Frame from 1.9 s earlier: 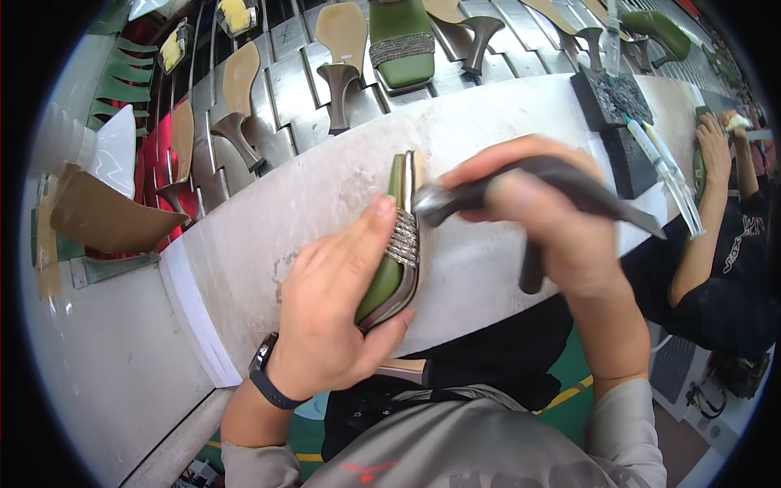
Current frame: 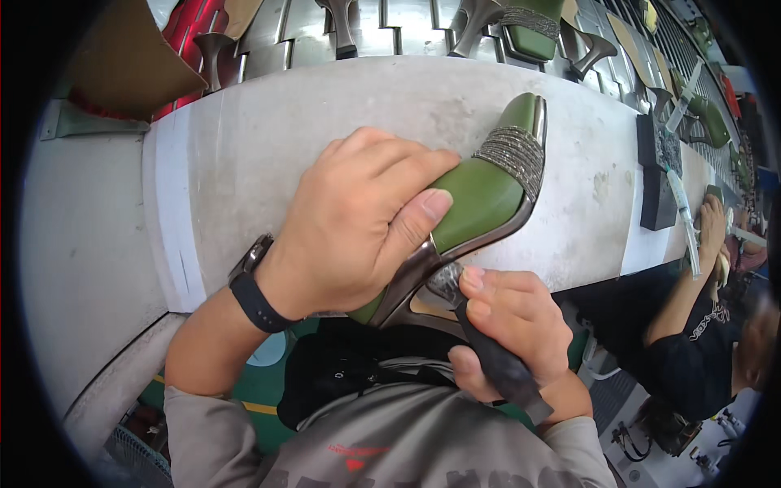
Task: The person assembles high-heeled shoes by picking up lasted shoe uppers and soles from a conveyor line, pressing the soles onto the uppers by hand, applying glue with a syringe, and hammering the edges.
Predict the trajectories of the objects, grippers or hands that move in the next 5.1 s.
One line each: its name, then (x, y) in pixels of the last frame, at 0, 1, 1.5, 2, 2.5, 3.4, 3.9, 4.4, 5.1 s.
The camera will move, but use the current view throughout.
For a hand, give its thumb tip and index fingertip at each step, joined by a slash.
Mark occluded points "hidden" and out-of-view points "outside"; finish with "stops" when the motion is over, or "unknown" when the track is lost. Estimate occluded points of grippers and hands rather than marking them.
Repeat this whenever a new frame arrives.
metallic high-heeled sandal with rhinestone strap on green last: (461, 210) (468, 198) (498, 200) (492, 198) (572, 80) (567, 362) (387, 208) (377, 216) (371, 218)
black cobbler's hammer: (491, 348) (496, 358) (705, 284) (644, 179) (618, 188) hidden (511, 365) (567, 327) (549, 383)
left hand: (431, 193)/(442, 156) (440, 176)/(447, 141) (502, 231)/(513, 99) (484, 236)/(507, 105) unknown
right hand: (448, 336)/(473, 300) (449, 328)/(474, 303) (674, 285)/(660, 231) (606, 180)/(587, 159) (599, 158)/(589, 147) unknown

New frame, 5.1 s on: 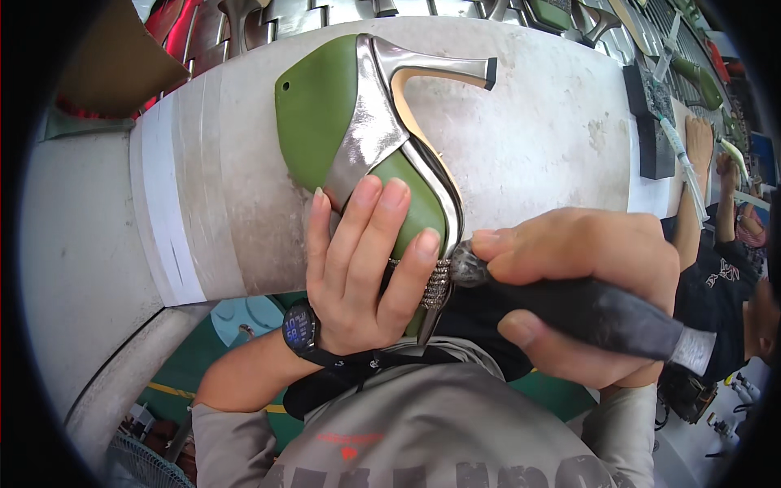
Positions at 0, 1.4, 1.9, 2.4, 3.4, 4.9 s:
metallic high-heeled sandal with rhinestone strap on green last: (378, 165) (393, 159) (392, 157) (391, 160) (405, 174) (369, 127)
black cobbler's hammer: (583, 311) (544, 357) (595, 268) (571, 134) (523, 47) (629, 271)
left hand: (417, 247)/(430, 222) (412, 284)/(422, 169) (427, 284)/(429, 201) (419, 276)/(424, 202) (376, 71)/(379, 30) (443, 189)/(469, 158)
right hand: (510, 328)/(513, 264) (496, 345)/(531, 289) (530, 290)/(531, 227) (515, 184)/(514, 165) (546, 8)/(505, 41) (743, 303)/(709, 267)

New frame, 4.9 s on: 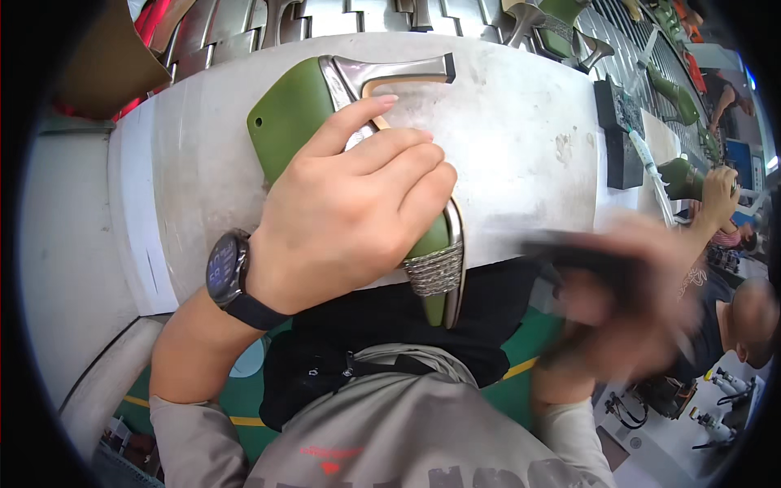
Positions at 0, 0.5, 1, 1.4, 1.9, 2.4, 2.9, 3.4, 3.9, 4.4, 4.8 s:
metallic high-heeled sandal with rhinestone strap on green last: (348, 134) (330, 114) (319, 109) (315, 110) (323, 95) (352, 346) (352, 363) (351, 367) (352, 364) (356, 363) (376, 382)
black cobbler's hammer: (592, 259) (564, 256) (549, 255) (515, 223) (527, 218) stops
glue syringe with green needle hub: (647, 161) (647, 161) (647, 161) (647, 161) (647, 161) (648, 159) (481, 382) (449, 392) (450, 391) (485, 396) (654, 194)
left hand: (414, 193)/(440, 164) (412, 193)/(437, 161) (400, 188)/(426, 153) (412, 189)/(427, 157) (410, 247)/(433, 167) (227, 258)/(387, 267) (273, 285)/(384, 312) (260, 284)/(379, 307) (262, 285)/(374, 302) (263, 279)/(386, 305) (319, 365)/(397, 330)
right hand: (712, 282)/(672, 251) (613, 227)/(560, 229) (517, 219)/(512, 198) (541, 220)/(529, 178) (611, 178)/(612, 167) (648, 155)/(648, 141) outside/(488, 418) outside/(461, 431) outside/(467, 427) (586, 474)/(512, 409) (683, 202)/(653, 169)

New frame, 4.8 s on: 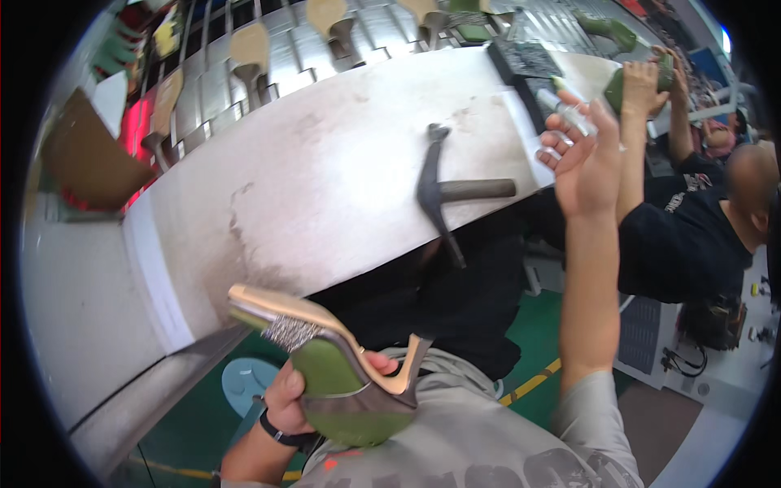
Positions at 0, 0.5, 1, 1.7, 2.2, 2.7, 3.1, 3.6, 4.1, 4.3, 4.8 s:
metallic high-heeled sandal with rhinestone strap on green last: (336, 372) (302, 335) (305, 335) (303, 336) (307, 336) (306, 335) (307, 336) (305, 339) (318, 328) (313, 308) (391, 260)
glue syringe with green needle hub: (571, 118) (433, 369) (407, 378) (408, 369) (326, 253) (412, 356) (423, 368) (432, 382) (469, 374) (610, 192) (612, 130)
left hand: (277, 357)/(353, 327) (243, 322)/(328, 299) (246, 324)/(330, 299) (244, 325)/(330, 302) (262, 334)/(329, 311) (252, 326)/(335, 301) (245, 326)/(326, 297) (245, 328)/(323, 299) (253, 315)/(336, 287) (290, 337)/(315, 265) (385, 282)/(379, 210)
right hand: (601, 108)/(563, 96) (518, 482)/(452, 394) (513, 482)/(427, 405) (557, 453)/(436, 391) (404, 223)/(394, 271) (534, 438)/(448, 384) (534, 424)/(453, 394) (535, 437)/(462, 405) (589, 414)/(506, 383) (666, 231)/(605, 188) (634, 136)/(608, 114)

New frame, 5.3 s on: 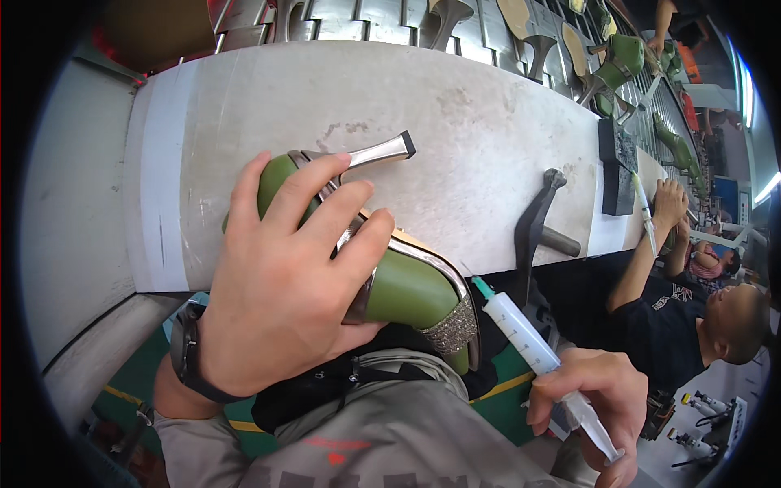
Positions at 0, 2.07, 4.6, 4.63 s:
metallic high-heeled sandal with rhinestone strap on green last: (378, 274) (275, 140) (101, 172) (101, 172)
glue syringe with green needle hub: (533, 348) (641, 177) (629, 168) (629, 168)
left hand: (361, 305)/(379, 220) (253, 238)/(283, 154) (461, 178)/(498, 111) (472, 196)/(540, 146)
right hand: outside/(548, 374) (673, 193)/(636, 166) (719, 85)/(712, 67) (715, 99)/(695, 64)

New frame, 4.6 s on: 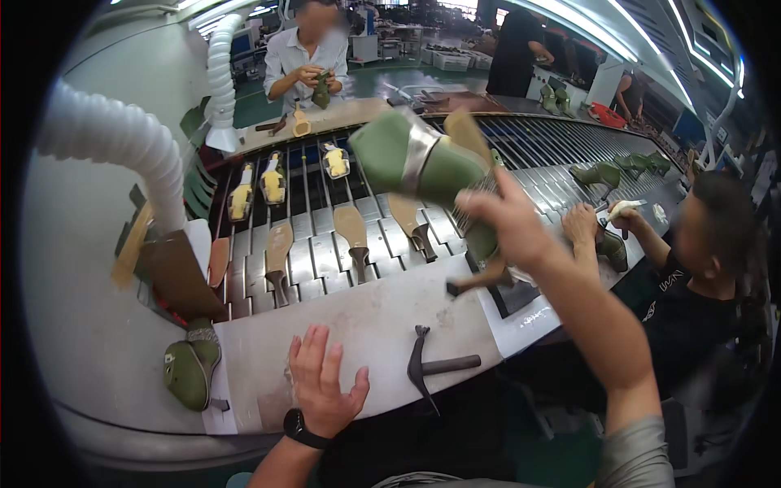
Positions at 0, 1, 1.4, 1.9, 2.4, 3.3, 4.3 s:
shoe upper on green last with yellow glued bottom: (417, 161) (290, 366) (287, 366) (288, 364) (290, 355) (252, 369) (269, 371)
tan sole with high heel: (476, 159) (368, 307) (356, 311) (363, 311) (425, 421) (320, 410) (302, 410)
left hand: (358, 367)/(340, 340) (272, 352)/(279, 337) (271, 358)/(281, 343) (250, 337)/(271, 324) (274, 356)/(286, 314) (232, 374)/(274, 342) (237, 367)/(294, 356)
right hand: (461, 193)/(461, 168) (381, 279)/(392, 266) (373, 321)/(376, 344) (380, 336)/(385, 329) (427, 422)/(415, 421) (325, 423)/(317, 431) (326, 424)/(323, 439)

